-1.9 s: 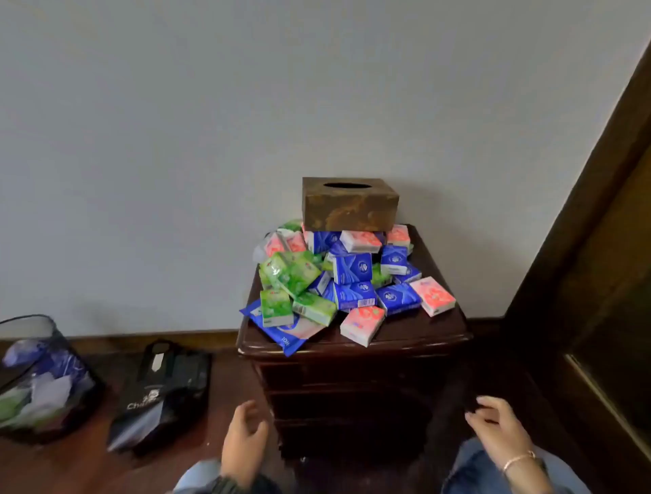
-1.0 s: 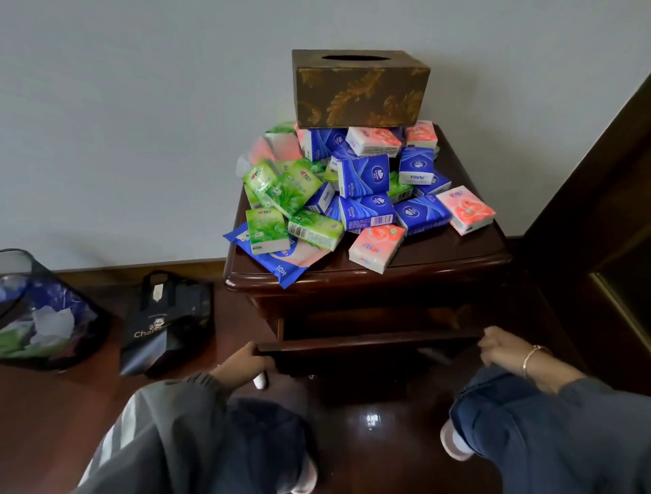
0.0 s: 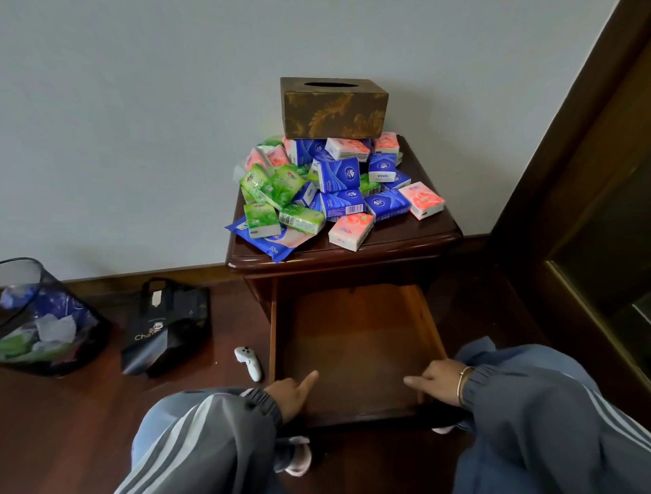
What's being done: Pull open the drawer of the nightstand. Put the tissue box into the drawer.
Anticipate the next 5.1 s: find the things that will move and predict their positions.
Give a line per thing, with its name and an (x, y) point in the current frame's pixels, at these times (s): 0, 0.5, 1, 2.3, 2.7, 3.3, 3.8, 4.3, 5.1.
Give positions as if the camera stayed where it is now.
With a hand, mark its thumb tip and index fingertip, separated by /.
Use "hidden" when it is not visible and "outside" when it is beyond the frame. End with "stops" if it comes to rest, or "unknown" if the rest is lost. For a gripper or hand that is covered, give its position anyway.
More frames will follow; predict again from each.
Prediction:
pair of pink tissue packs: (421, 200) (421, 200) (421, 200) (421, 200) (417, 194) (362, 220) (346, 238) (354, 257) (310, 380)
pair of blue tissue packs: (341, 185) (341, 185) (341, 185) (354, 194) (314, 181) (251, 205) (226, 241) (231, 268) (216, 347)
left hand: (314, 374)/(298, 399) (275, 298)/(284, 309) (314, 207)/(295, 169) (358, 209)/(348, 171) (333, 197)/(307, 153) (268, 213)/(244, 181) (243, 249)/(218, 215) (251, 274)/(227, 246) (230, 336)/(208, 340)
right hand: (401, 375)/(429, 402) (404, 304)/(403, 308) (368, 213)/(382, 172) (376, 231)/(382, 203) (413, 197)/(436, 185) (360, 232)/(352, 205) (346, 249)/(332, 216) (358, 271)/(349, 231) (299, 389)/(314, 383)

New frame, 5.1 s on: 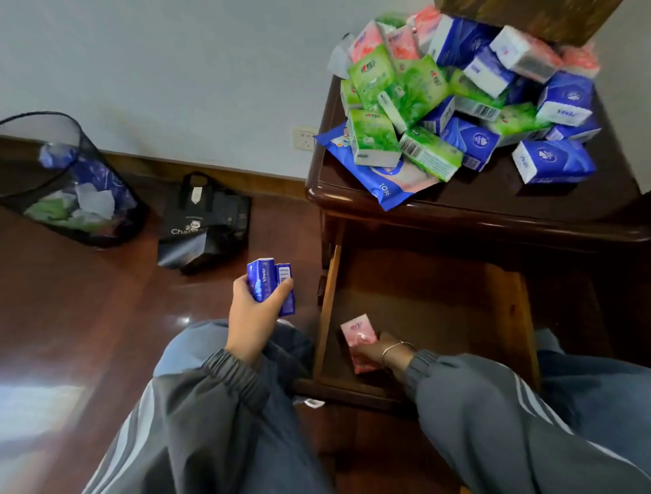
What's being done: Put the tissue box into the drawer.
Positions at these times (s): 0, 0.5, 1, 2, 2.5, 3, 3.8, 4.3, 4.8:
pair of pink tissue packs: (360, 342) (350, 353) (339, 352) stops
pair of blue tissue packs: (270, 284) (284, 285) (289, 284) (395, 359) (367, 359) (367, 361) (372, 362) stops
left hand: (290, 279)/(260, 272) (302, 279)/(273, 271) (306, 280)/(279, 270) (331, 330)/(316, 325) (330, 337)/(332, 334) (329, 345)/(334, 336) (321, 276)/(309, 266) (388, 115)/(341, 114) (381, 142)/(366, 157)
right hand: (348, 350)/(362, 345) (358, 343)/(358, 345) (350, 359)/(350, 358) (395, 347)/(400, 347) (371, 364)/(372, 357) (357, 343)/(355, 316) (462, 279)/(452, 262) (518, 230)/(536, 195) (521, 233)/(534, 195)

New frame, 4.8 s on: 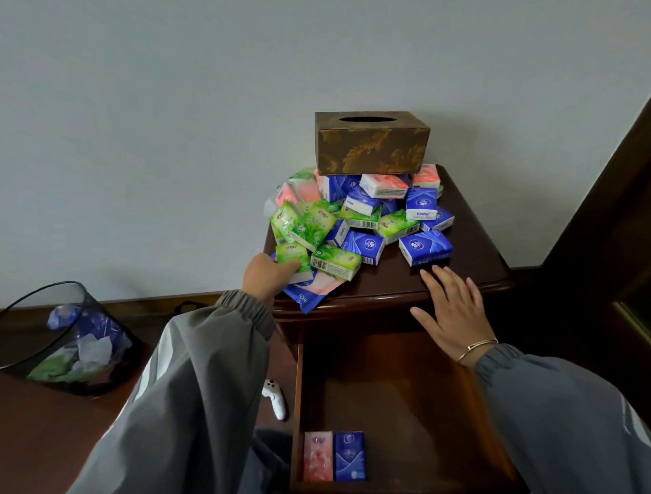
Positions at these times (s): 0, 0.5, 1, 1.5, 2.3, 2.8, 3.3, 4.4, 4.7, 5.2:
pair of green tissue packs: (294, 261) (295, 262) (306, 221) (317, 230) (270, 279) (287, 281) (294, 278) (288, 280) (284, 289) (286, 305)
pair of blue tissue packs: (425, 247) (425, 247) (425, 247) (425, 247) (425, 247) (377, 239) (392, 258) (395, 257) (390, 259) (386, 256)
left hand: (297, 262)/(289, 275) (300, 265)/(293, 269) (297, 221)/(292, 227) (323, 234)/(311, 230) (262, 275)/(280, 271) (278, 278)/(287, 277) (288, 275)/(294, 274) (279, 277)/(288, 275) (276, 285)/(284, 284) (277, 304)/(282, 301)
right hand: (416, 305)/(425, 272) (413, 306)/(426, 274) (415, 305)/(426, 276) (415, 306)/(427, 280) (374, 254)/(372, 234) (386, 250)/(382, 221) (414, 251)/(379, 230) (404, 233)/(428, 231) (378, 256)/(394, 256) (371, 255)/(388, 253)

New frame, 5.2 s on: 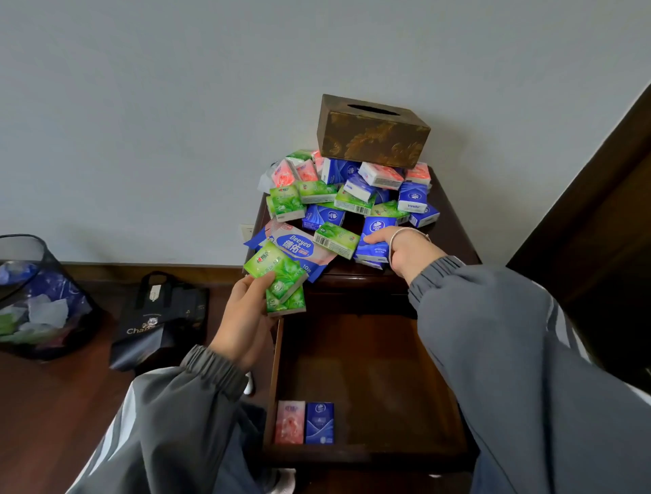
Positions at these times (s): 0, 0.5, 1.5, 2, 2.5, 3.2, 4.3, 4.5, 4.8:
pair of green tissue packs: (279, 276) (267, 356) (300, 373) (372, 389) (384, 419) (375, 425) (374, 418) stops
pair of blue tissue packs: (375, 241) (369, 390) (345, 423) stops
left hand: (272, 273)/(274, 272) (265, 355)/(263, 354) (296, 377)/(285, 359) (290, 377)/(274, 363) (286, 395)/(276, 392) (286, 396)/(276, 392) (312, 245)/(304, 231) (341, 229)/(315, 224) (351, 237)/(323, 224)
right hand: (363, 238)/(377, 240) (359, 403)/(372, 384) (327, 367)/(328, 363) (368, 383)/(374, 377) (387, 419)/(392, 405) (381, 416)/(376, 404) (430, 256)/(443, 241) (425, 261)/(435, 245) (431, 260)/(435, 249)

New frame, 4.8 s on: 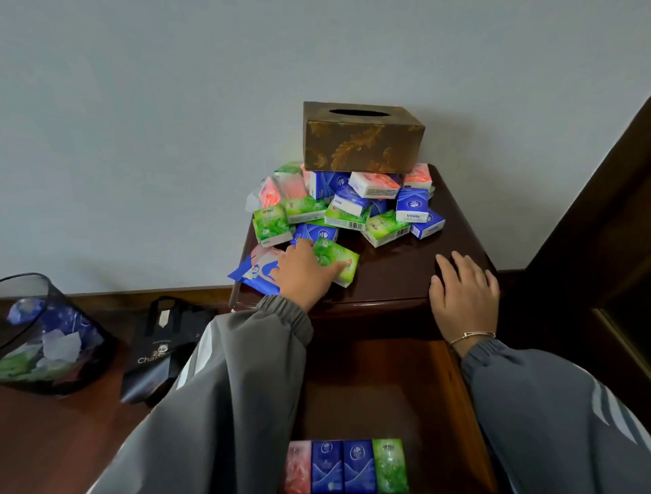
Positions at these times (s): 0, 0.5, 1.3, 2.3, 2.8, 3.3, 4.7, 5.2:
pair of green tissue packs: (337, 261) (278, 216) (279, 223) (282, 225) (254, 225) (281, 250) (410, 428) (438, 452)
pair of blue tissue packs: (415, 208) (415, 208) (415, 208) (415, 208) (415, 208) (416, 210) (487, 380) (488, 383)
left hand: (344, 258)/(313, 244) (279, 209)/(272, 209) (279, 211)/(272, 224) (288, 221)/(267, 211) (256, 217)/(266, 216) (280, 238)/(288, 238) (417, 432)/(399, 408) (443, 451)/(424, 421)
right hand: (438, 276)/(443, 261) (440, 277)/(444, 264) (440, 277)/(444, 263) (441, 278)/(444, 262) (441, 280)/(444, 262) (423, 212)/(444, 208) (483, 387)/(486, 386) (484, 387)/(489, 388)

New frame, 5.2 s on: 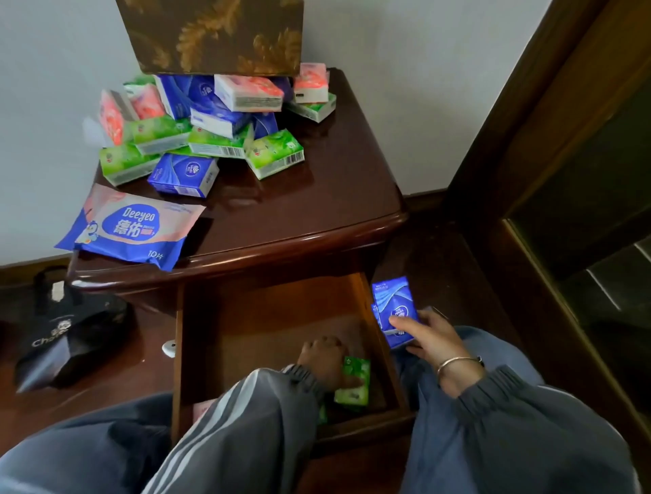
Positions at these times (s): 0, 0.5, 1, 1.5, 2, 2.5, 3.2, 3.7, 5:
pair of green tissue packs: (353, 381) (342, 397) (342, 398) (342, 398) (342, 398) (342, 398) (342, 398) (342, 398) hidden
pair of blue tissue packs: (395, 311) (391, 313) (386, 320) (340, 333) (361, 339) (364, 364) (372, 389) (372, 389) hidden
left hand: (359, 378)/(345, 352) (347, 392)/(348, 362) (358, 362)/(357, 352) (336, 318)/(331, 314) (358, 325)/(352, 321) (363, 353)/(348, 331) (332, 347)/(340, 336) (69, 253)/(82, 234) (170, 114)/(124, 101)
right hand: (390, 316)/(398, 314) (384, 318)/(395, 314) (380, 327)/(387, 324) (376, 343)/(395, 329) (392, 375)/(380, 377) (386, 369)/(381, 370) (377, 359)/(381, 358) (355, 216)/(357, 193) (317, 191)/(342, 161)

